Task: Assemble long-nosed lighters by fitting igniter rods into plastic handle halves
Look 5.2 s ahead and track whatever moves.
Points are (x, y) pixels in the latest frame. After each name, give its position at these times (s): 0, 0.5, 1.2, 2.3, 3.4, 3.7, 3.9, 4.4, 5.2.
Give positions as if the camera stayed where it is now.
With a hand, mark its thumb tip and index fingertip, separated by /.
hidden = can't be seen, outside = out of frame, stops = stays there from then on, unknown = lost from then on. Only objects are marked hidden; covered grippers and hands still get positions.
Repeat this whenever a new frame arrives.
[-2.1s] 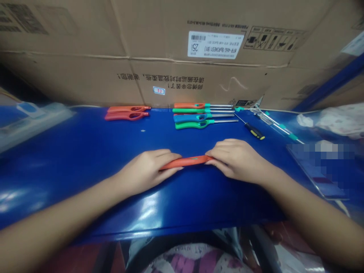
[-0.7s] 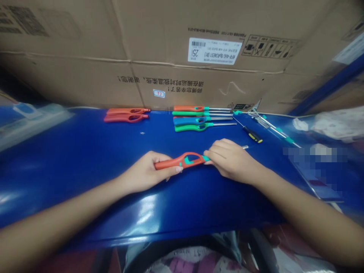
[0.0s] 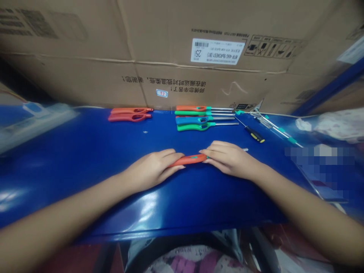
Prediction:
orange long-nosed lighter: (195, 159) (197, 157) (200, 116) (200, 107) stops
red plastic handle half: (130, 116) (130, 116) (130, 116) (125, 113) (186, 162) (193, 160) stops
red plastic handle half: (130, 119) (130, 119) (130, 119) (124, 116) (187, 165) (192, 163) stops
left hand: (183, 167)/(187, 159) (183, 168)/(188, 158) (184, 124)/(184, 121) (161, 110)/(162, 111) (190, 172)/(195, 172) (184, 165)/(190, 153) stops
right hand: (207, 161)/(201, 155) (207, 159)/(201, 154) (223, 139)/(231, 113) (226, 138)/(225, 125) (201, 172)/(201, 171) (205, 171)/(211, 165) (204, 172)/(213, 165) (204, 167)/(211, 166) (204, 169)/(207, 169)

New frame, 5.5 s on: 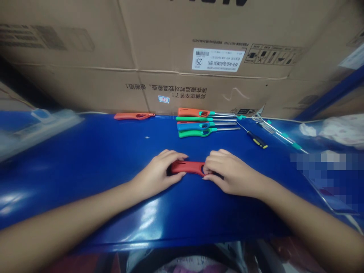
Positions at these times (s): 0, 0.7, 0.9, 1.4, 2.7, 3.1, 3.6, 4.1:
red plastic handle half: (195, 168) (198, 174) (197, 189) (194, 182) (197, 180) stops
red plastic handle half: (194, 171) (193, 164) (193, 164) (194, 163) stops
metal igniter rod with teal collar: hidden hidden hidden hidden (281, 131) (282, 135) (286, 137) (310, 130)
left hand: (184, 172)/(188, 160) (184, 171)/(187, 154) (186, 172)/(187, 154) (181, 179)/(192, 172) (188, 192)/(199, 174) (186, 189)/(198, 175) stops
right hand: (204, 176)/(208, 177) (211, 162)/(213, 168) (207, 175)/(211, 178) (208, 172)/(207, 170) (264, 127)/(265, 123) (275, 134)/(275, 130) (275, 133)/(276, 130) (294, 124)/(293, 121)

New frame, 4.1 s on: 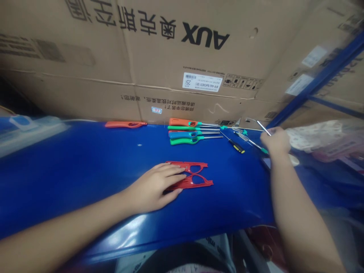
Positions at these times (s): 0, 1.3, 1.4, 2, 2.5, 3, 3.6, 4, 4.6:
red plastic handle half: (188, 183) (179, 177) stops
red plastic handle half: (187, 166) (176, 161) stops
metal igniter rod with teal collar: (273, 138) (200, 161) (200, 161) (202, 172) stops
left hand: (179, 191)/(189, 179) (172, 156)/(170, 154) (173, 158)/(171, 155) (173, 172)/(177, 170) (174, 175)/(179, 173) stops
right hand: (262, 134)/(262, 131) (204, 164)/(205, 162) (205, 165)/(206, 162) (209, 174)/(207, 175) (207, 177)/(203, 176) (206, 175)/(208, 179) (204, 175)/(206, 178) (198, 174)/(202, 178) (198, 175)/(197, 174)

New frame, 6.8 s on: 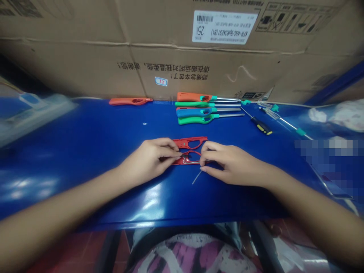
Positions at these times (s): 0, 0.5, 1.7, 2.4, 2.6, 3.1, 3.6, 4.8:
red plastic handle half: (185, 160) (185, 160) (190, 161) (193, 163) (191, 162) (189, 161) stops
metal igniter rod with teal collar: (210, 162) (210, 162) (216, 160) (218, 162) (217, 162) stops
left hand: (179, 157)/(184, 158) (180, 159)/(182, 158) (183, 167)/(190, 156) (188, 168)/(192, 162) (186, 168)/(191, 162) (183, 167)/(196, 165) stops

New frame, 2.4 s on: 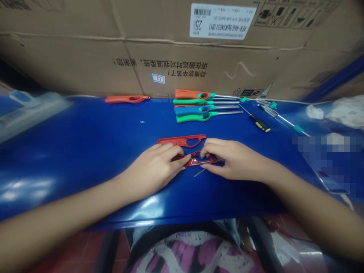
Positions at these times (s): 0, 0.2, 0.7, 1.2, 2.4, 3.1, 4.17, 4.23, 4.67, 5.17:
red plastic handle half: (192, 161) (190, 160) (188, 159) (186, 159) (187, 158) (187, 157) (182, 156) stops
teal plastic trigger: hidden hidden hidden hidden hidden hidden (274, 104) (274, 104) (274, 105) (285, 82)
left hand: (186, 166)/(190, 160) (184, 166)/(189, 160) (182, 165)/(194, 163) (181, 165)/(193, 162) (181, 165)/(193, 162) (180, 166)/(191, 159) (175, 164)/(186, 159) stops
right hand: (205, 166)/(204, 161) (208, 169)/(205, 164) (206, 169)/(203, 163) (206, 168)/(200, 163) (206, 166)/(203, 164) (215, 140)/(211, 140) (266, 119)/(263, 112) (266, 119)/(264, 111) (267, 106)/(271, 101) (257, 91)/(256, 89)

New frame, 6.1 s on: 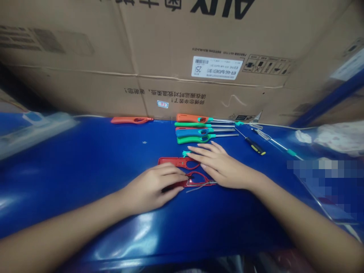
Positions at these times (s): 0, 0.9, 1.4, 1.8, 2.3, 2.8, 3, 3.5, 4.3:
red plastic handle half: (187, 181) (183, 183) (181, 185) (180, 184) (179, 185) (179, 185) (179, 185) (179, 183) (181, 183)
teal plastic trigger: (186, 154) (202, 172) (192, 181) (191, 181) (190, 181) (189, 181) (190, 181) (192, 184) (193, 184)
right hand: (202, 165)/(186, 156) (212, 172)/(213, 175) (201, 184)/(202, 187) (200, 185)/(202, 189) (200, 185)/(201, 189) (201, 185)/(202, 190) (202, 184)/(202, 190) (201, 187)/(201, 190) (201, 189)/(204, 192)

